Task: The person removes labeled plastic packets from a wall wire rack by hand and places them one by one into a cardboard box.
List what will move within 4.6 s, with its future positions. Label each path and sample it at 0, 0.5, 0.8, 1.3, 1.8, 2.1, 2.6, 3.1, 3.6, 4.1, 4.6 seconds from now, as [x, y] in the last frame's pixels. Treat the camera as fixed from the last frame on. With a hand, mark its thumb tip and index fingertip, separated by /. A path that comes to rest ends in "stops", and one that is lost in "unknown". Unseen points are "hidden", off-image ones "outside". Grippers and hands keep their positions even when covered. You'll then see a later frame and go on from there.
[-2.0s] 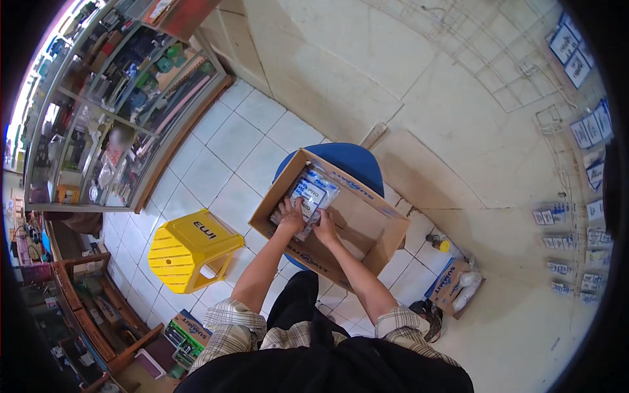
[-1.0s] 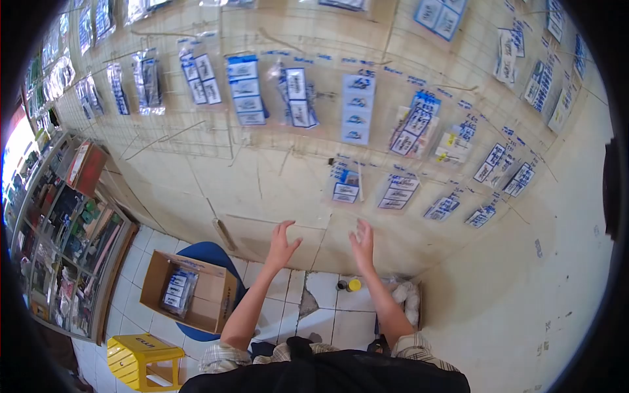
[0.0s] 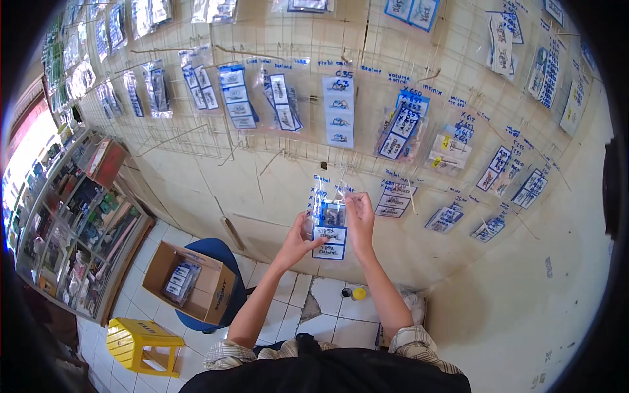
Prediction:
clear Tombol Infinix parts packet: [330, 222] [321, 245] [309, 258] [213, 285] [189, 284] [180, 281] [187, 279] [185, 277] stops
left hand: [326, 239]/[317, 214] [314, 266]/[304, 232] [298, 279]/[290, 243] [200, 306]/[192, 284] [169, 300]/[168, 287] [162, 287]/[163, 279] [174, 290]/[170, 274] [177, 294]/[177, 276] [198, 291]/[200, 286] [253, 344]/[256, 343] [322, 286]/[324, 281]
right hand: [347, 199]/[348, 201] [346, 222]/[347, 223] [334, 241]/[343, 228] [216, 300]/[219, 295] [192, 297]/[195, 290] [184, 290]/[186, 286] [190, 291]/[199, 286] [182, 289]/[195, 281] [218, 299]/[222, 294] [313, 392]/[313, 391] [368, 318]/[369, 314]

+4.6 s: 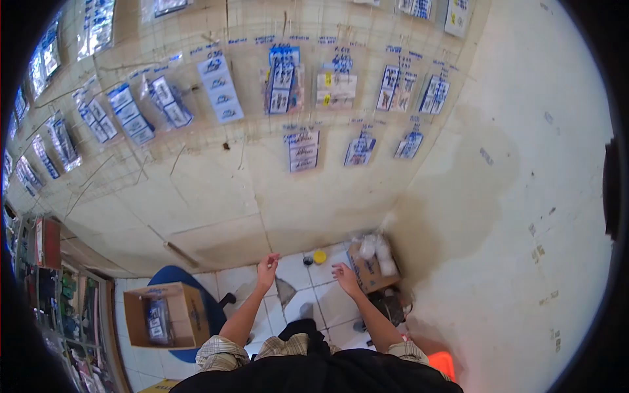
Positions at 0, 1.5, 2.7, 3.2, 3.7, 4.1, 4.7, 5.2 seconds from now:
clear packet with three APRO labels: [303, 148] [326, 189] [174, 332] [160, 322] [162, 316] [154, 317] stops
left hand: [276, 260]/[277, 255] [327, 192]/[305, 176] [177, 359]/[157, 347] [153, 342]/[146, 332] [152, 330]/[146, 323] [160, 330]/[148, 319] [194, 376]/[189, 369] [249, 383]/[248, 378]
right hand: [335, 270]/[333, 266] [343, 175]/[351, 179] [179, 332]/[170, 322] [163, 323]/[160, 316] [168, 324]/[167, 317] [165, 326]/[163, 315] [270, 358]/[271, 356] [366, 381]/[367, 382]

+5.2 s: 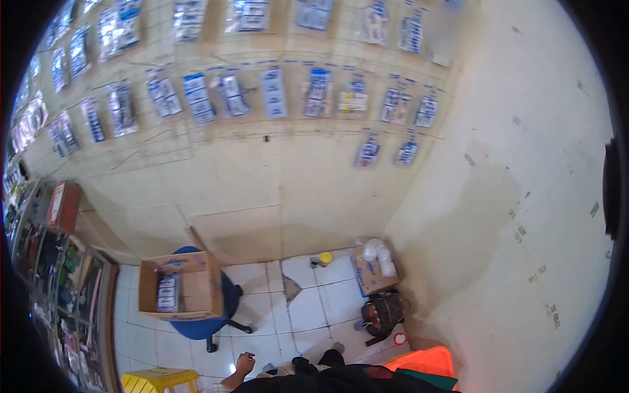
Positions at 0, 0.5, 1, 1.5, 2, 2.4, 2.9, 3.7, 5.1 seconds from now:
clear Samsung J5 Pro parts packet: [368, 150] [368, 150] [368, 150] [378, 158] [399, 168] [408, 180] [342, 219] [195, 283] [169, 290]
left hand: [254, 360]/[253, 356] [315, 288]/[314, 283] [360, 165]/[352, 152] [371, 148]/[364, 137] [394, 159]/[388, 146] [404, 172]/[396, 158] [337, 220]/[320, 205] [193, 306]/[174, 298] [179, 303]/[165, 296]
right hand: [368, 365]/[369, 367] [390, 293]/[388, 295] [383, 166]/[388, 156] [389, 144]/[387, 146] [413, 153]/[410, 156] [421, 165]/[418, 167] [349, 208]/[350, 209] [203, 274]/[202, 272] [185, 294]/[188, 288]

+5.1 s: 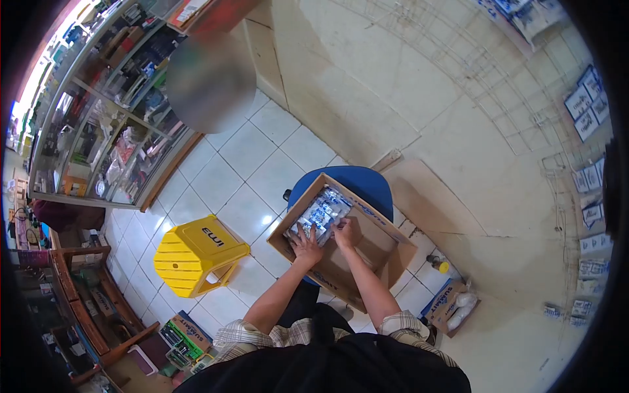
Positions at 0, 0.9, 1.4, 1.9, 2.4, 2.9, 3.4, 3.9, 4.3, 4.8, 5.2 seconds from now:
clear Samsung A02 parts packet: [553, 311] [553, 311] [553, 311] [553, 311] [551, 320] [544, 351] [543, 358] [507, 337] [429, 352] [381, 302] [342, 256]
left hand: [325, 250]/[313, 225] [407, 321]/[408, 317] [435, 315]/[436, 312] [525, 320]/[532, 315] [551, 324]/[558, 315] [554, 350]/[555, 348] [553, 354]/[555, 352] [501, 349]/[506, 337] [420, 371]/[415, 362] [365, 334]/[363, 322] [328, 283]/[322, 265]
right hand: [332, 225]/[340, 220] [417, 361]/[419, 360] [418, 375]/[417, 374] [519, 335]/[520, 333] [558, 327]/[557, 323] [550, 357]/[548, 356] [546, 367]/[546, 365] [515, 344]/[514, 341] [441, 360]/[443, 351] [393, 308]/[395, 296] [347, 259]/[350, 251]

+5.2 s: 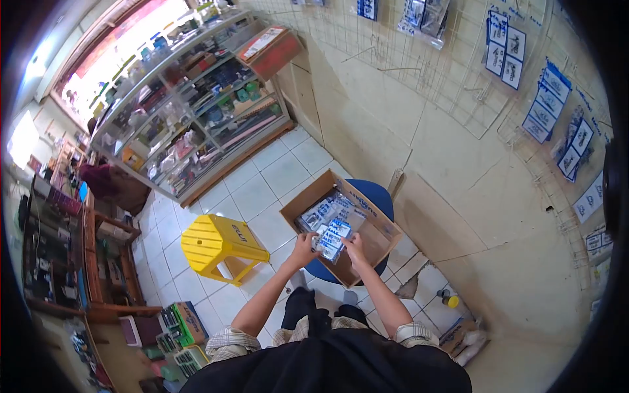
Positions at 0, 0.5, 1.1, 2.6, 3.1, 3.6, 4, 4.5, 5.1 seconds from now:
clear Samsung A02 parts packet: [336, 234] [328, 211] stops
left hand: [320, 252]/[317, 233] [307, 232]/[308, 216] [313, 236]/[323, 215] [324, 298]/[326, 291] [458, 366]/[468, 360] unknown
right hand: [340, 238]/[346, 234] [332, 221]/[338, 222] [329, 228]/[342, 216] [353, 379]/[351, 378] outside unknown

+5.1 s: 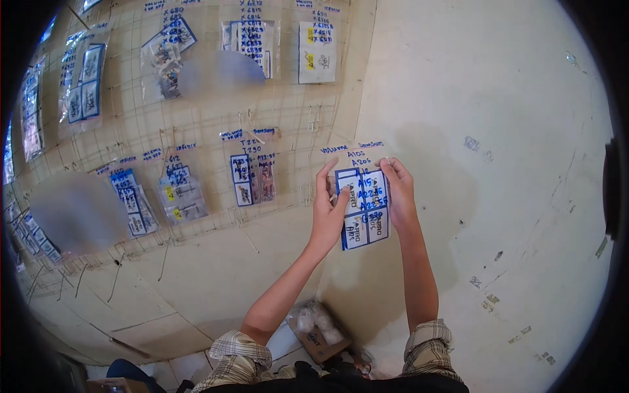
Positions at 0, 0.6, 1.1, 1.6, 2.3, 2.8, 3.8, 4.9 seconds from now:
clear Samsung A10s volume parts packet: [362, 201] [218, 323] outside outside outside stops
left hand: [348, 190]/[335, 162] [211, 345]/[172, 325] outside outside outside outside outside [235, 239]/[226, 222]
right hand: [384, 163]/[378, 167] [229, 312]/[224, 302] [123, 389]/[114, 372] outside outside outside outside [277, 199]/[283, 184]

